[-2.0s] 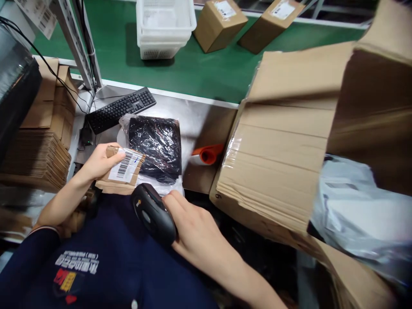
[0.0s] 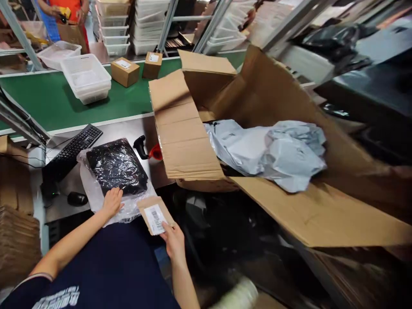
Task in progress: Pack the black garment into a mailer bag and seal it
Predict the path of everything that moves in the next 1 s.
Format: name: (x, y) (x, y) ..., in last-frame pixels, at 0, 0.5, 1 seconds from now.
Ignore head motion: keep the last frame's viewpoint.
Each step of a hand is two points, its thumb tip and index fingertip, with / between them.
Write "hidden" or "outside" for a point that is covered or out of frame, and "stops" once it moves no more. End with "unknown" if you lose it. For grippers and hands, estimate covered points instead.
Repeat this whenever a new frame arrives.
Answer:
brown card with barcode label: (155, 215) (140, 228) (114, 171)
left hand: (123, 205)/(122, 195) (122, 208)/(121, 213) (125, 216)/(127, 212)
right hand: (161, 218)/(163, 219) (150, 229)/(149, 230) (141, 201)/(141, 206)

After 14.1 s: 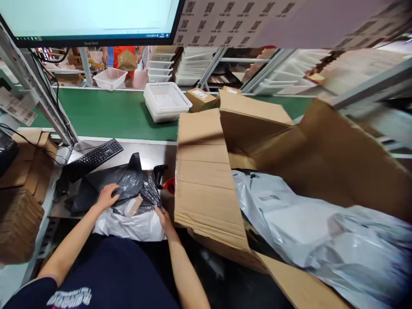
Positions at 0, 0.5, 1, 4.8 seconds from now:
brown card with barcode label: (134, 205) (133, 208) (121, 201) hidden
black garment in plastic bag: (133, 209) (135, 216) (123, 218) hidden
dark gray mailer bag: (108, 185) (112, 187) (102, 175) (130, 181)
left hand: (116, 199)/(119, 191) (100, 180)/(95, 170) (103, 151)/(102, 155) (124, 193)/(124, 200)
right hand: (154, 206)/(151, 207) (152, 213)/(151, 207) (142, 208)/(142, 200) unknown

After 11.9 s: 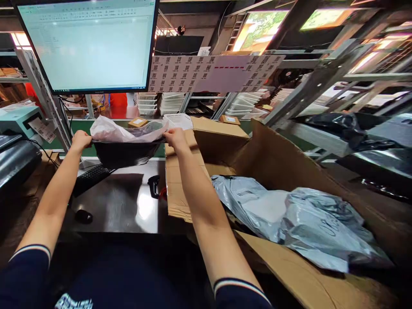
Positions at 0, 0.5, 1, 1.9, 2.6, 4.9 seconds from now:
black garment in plastic bag: (129, 132) (135, 125) (123, 231) (126, 229) (127, 223) hidden
dark gray mailer bag: (127, 152) (132, 147) (126, 196) (128, 197) (129, 195) (128, 199)
left hand: (89, 140)/(90, 142) (99, 126)/(100, 126) (93, 220)/(93, 221) (99, 222)/(99, 226) (103, 213)/(104, 213) unknown

